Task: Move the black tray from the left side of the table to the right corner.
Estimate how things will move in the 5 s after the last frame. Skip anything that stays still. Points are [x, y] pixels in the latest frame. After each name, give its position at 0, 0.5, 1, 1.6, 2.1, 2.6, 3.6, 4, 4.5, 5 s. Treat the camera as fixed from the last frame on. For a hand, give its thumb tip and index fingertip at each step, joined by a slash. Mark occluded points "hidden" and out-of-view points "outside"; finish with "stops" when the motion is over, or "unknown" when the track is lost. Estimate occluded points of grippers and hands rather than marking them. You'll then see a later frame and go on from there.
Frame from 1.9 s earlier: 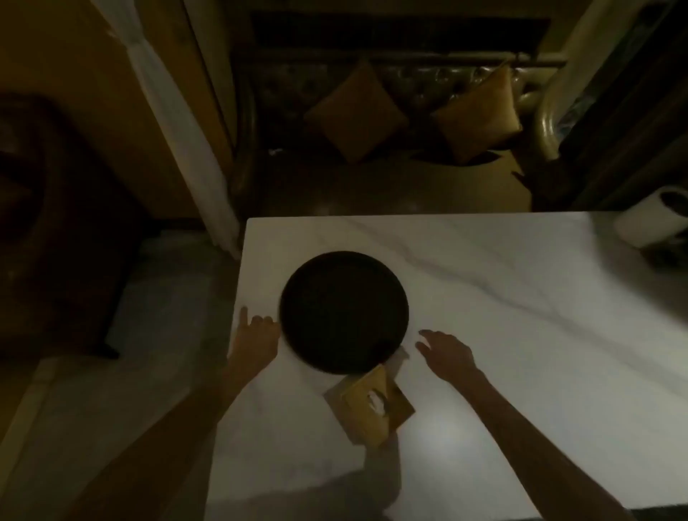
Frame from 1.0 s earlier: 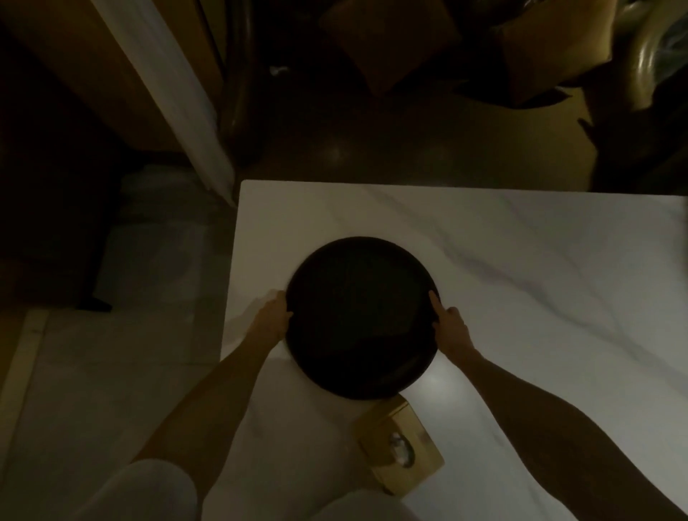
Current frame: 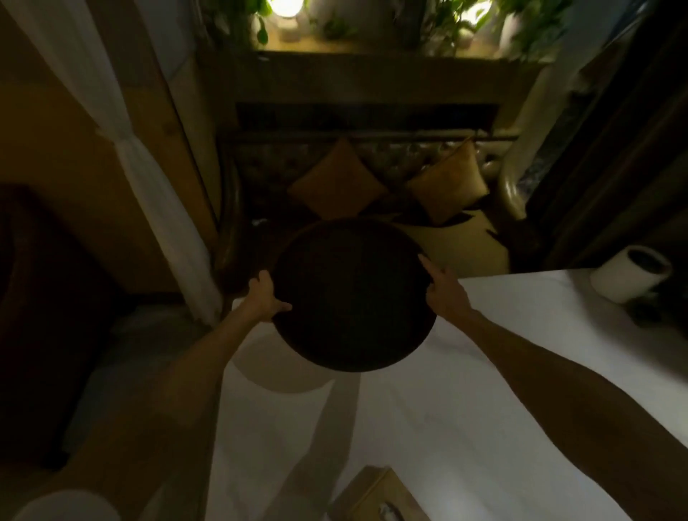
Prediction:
round black tray: [354, 293] [506, 319] outside outside outside outside outside outside outside outside
left hand: [289, 308]/[270, 271] [431, 330]/[409, 284] [594, 420]/[548, 373] outside/[681, 368] outside [660, 399]/[644, 374] [648, 422]/[633, 385] [648, 418]/[633, 382] [653, 416]/[634, 379] [650, 413]/[635, 377]
right hand: [429, 287]/[422, 253] [584, 305]/[568, 294] outside outside outside outside outside outside outside outside

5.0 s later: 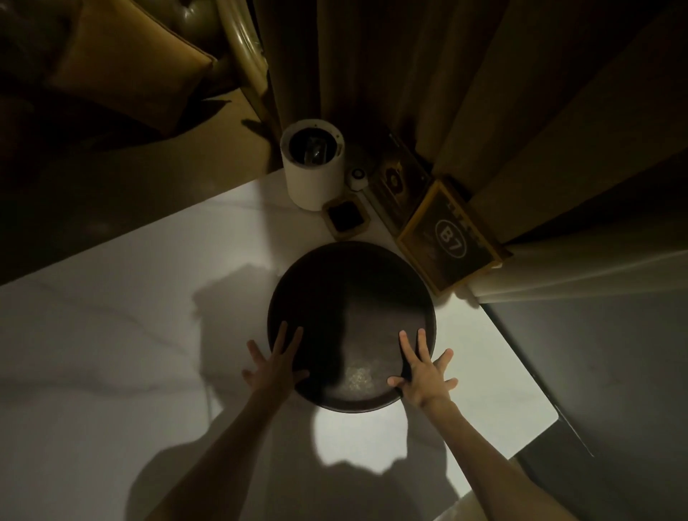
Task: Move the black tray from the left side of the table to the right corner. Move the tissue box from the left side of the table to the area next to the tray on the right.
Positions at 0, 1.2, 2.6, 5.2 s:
left hand: [309, 374]/[300, 328] [311, 373]/[302, 327] outside outside
right hand: [388, 379]/[402, 333] [390, 378]/[399, 333] outside outside

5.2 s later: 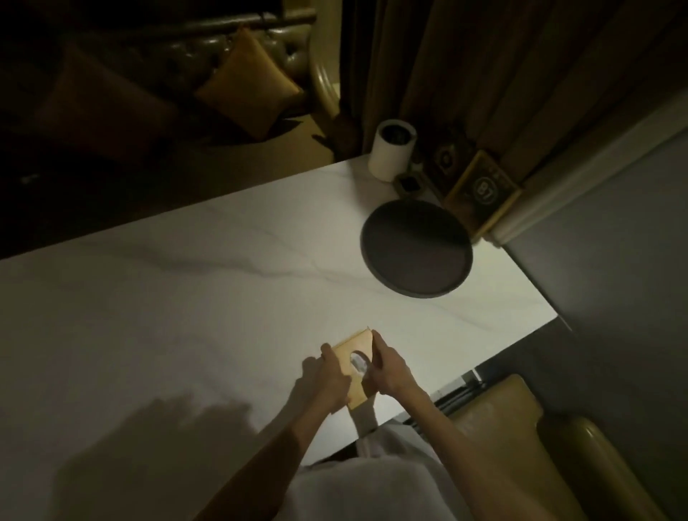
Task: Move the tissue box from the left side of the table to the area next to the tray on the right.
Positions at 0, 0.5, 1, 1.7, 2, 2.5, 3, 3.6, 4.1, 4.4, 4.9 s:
wooden tissue box: [358, 366] [465, 338] [515, 292] [520, 284] [515, 274] [518, 264] stops
left hand: [359, 384]/[327, 350] [449, 348]/[433, 318] [531, 323]/[500, 283] [520, 325]/[504, 295] [505, 306]/[499, 282] [504, 288]/[492, 280] [516, 278]/[505, 258] [505, 273]/[498, 252] [502, 281]/[498, 257] [506, 281]/[497, 259] [501, 297]/[493, 273]
right hand: [354, 360]/[369, 331] [464, 330]/[473, 312] [518, 290]/[521, 270] [536, 309]/[528, 295] [523, 302]/[527, 282] [523, 287]/[520, 275] [515, 282]/[520, 269] [526, 275]/[528, 267] [533, 273]/[535, 266] stops

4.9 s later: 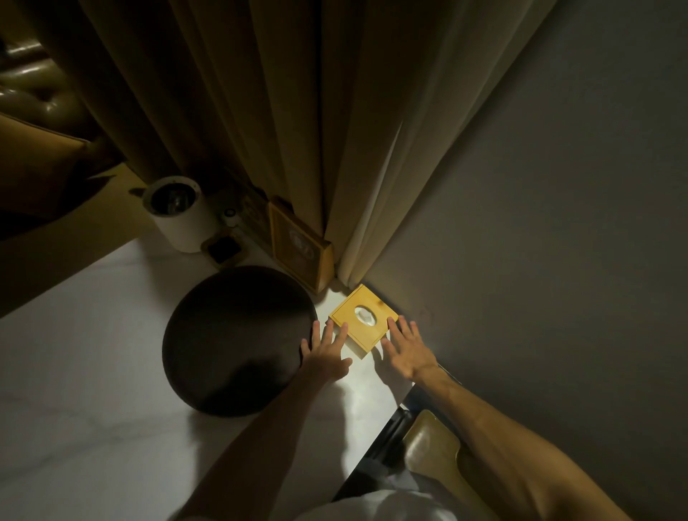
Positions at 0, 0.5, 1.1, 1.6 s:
left hand: [353, 379]/[341, 343] [342, 364]/[342, 329] [343, 364]/[343, 326] [338, 356]/[339, 324]

